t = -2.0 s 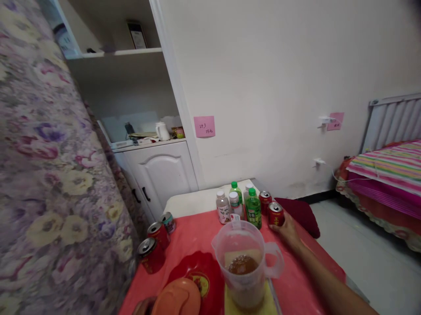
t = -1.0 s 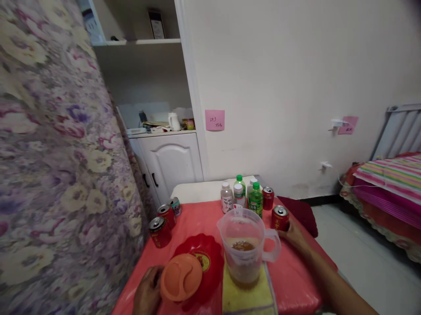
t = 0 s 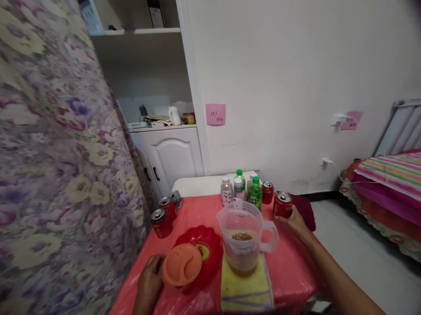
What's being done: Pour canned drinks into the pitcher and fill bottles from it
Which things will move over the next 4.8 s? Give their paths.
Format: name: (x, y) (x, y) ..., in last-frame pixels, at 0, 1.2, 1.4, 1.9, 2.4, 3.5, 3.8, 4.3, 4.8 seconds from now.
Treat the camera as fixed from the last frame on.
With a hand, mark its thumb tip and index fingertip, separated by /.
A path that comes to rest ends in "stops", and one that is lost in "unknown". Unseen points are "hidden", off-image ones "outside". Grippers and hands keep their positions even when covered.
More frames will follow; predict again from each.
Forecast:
red drink can with yellow lettering: hidden (278, 185) (274, 190) (267, 196) (263, 198) (260, 203) stops

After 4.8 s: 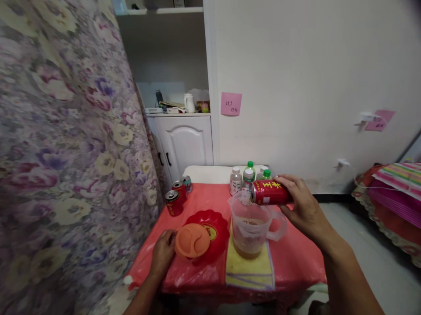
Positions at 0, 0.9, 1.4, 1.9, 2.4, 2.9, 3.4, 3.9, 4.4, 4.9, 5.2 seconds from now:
red drink can with yellow lettering: (272, 192) (273, 191) (274, 191) (274, 191) (275, 191) (275, 191) (279, 188) (284, 182) (286, 179) (283, 180) (275, 182)
right hand: (283, 201)/(273, 179) (285, 198)/(275, 178) (287, 197)/(277, 177) (287, 198)/(278, 178) (288, 197)/(278, 176) (290, 198)/(277, 178) (294, 194)/(280, 174) (300, 189)/(285, 167) (302, 183)/(287, 163) (300, 184)/(284, 165) (294, 185)/(276, 168)

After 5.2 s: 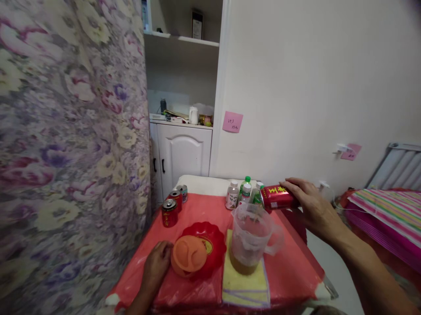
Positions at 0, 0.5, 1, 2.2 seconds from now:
red drink can with yellow lettering: (278, 197) (273, 199) (267, 201) (258, 209)
right hand: (294, 200)/(280, 184) (289, 199)/(275, 186) (286, 198)/(266, 188) (275, 201)/(250, 195)

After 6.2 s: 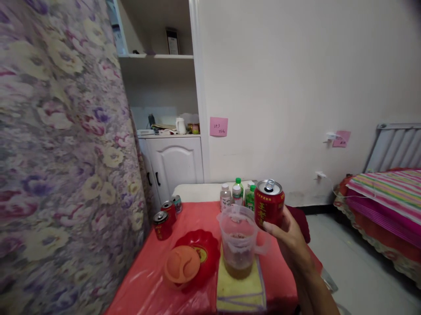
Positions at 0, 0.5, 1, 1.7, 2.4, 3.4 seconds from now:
red drink can with yellow lettering: (269, 205) (266, 209) (242, 228) (198, 254) (146, 254) (153, 247)
right hand: (264, 221)/(265, 200) (260, 227)/(263, 204) (237, 256)/(239, 221) (200, 288)/(206, 238) (256, 236)/(255, 217) (274, 219)/(277, 207)

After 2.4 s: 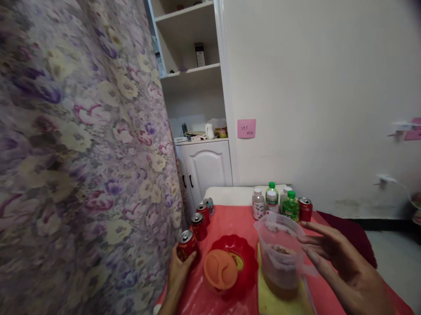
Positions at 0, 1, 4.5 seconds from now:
red drink can with yellow lettering: (189, 248) (194, 241) (194, 239)
red drink can with yellow lettering: (305, 209) (305, 209) (325, 239)
left hand: (194, 249)/(183, 241) (199, 248)/(189, 240) (193, 266)/(188, 256)
right hand: (312, 251)/(308, 227) (333, 233)/(334, 218) (320, 248)/(325, 235)

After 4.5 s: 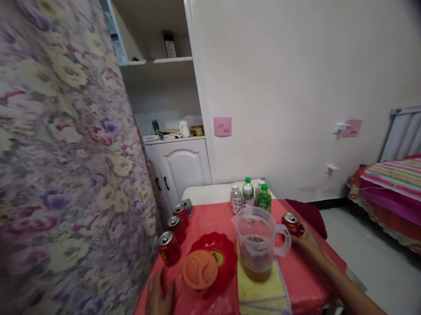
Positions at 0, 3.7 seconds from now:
red drink can with yellow lettering: (291, 225) (273, 199)
right hand: (288, 233)/(291, 221) (279, 208)/(275, 188)

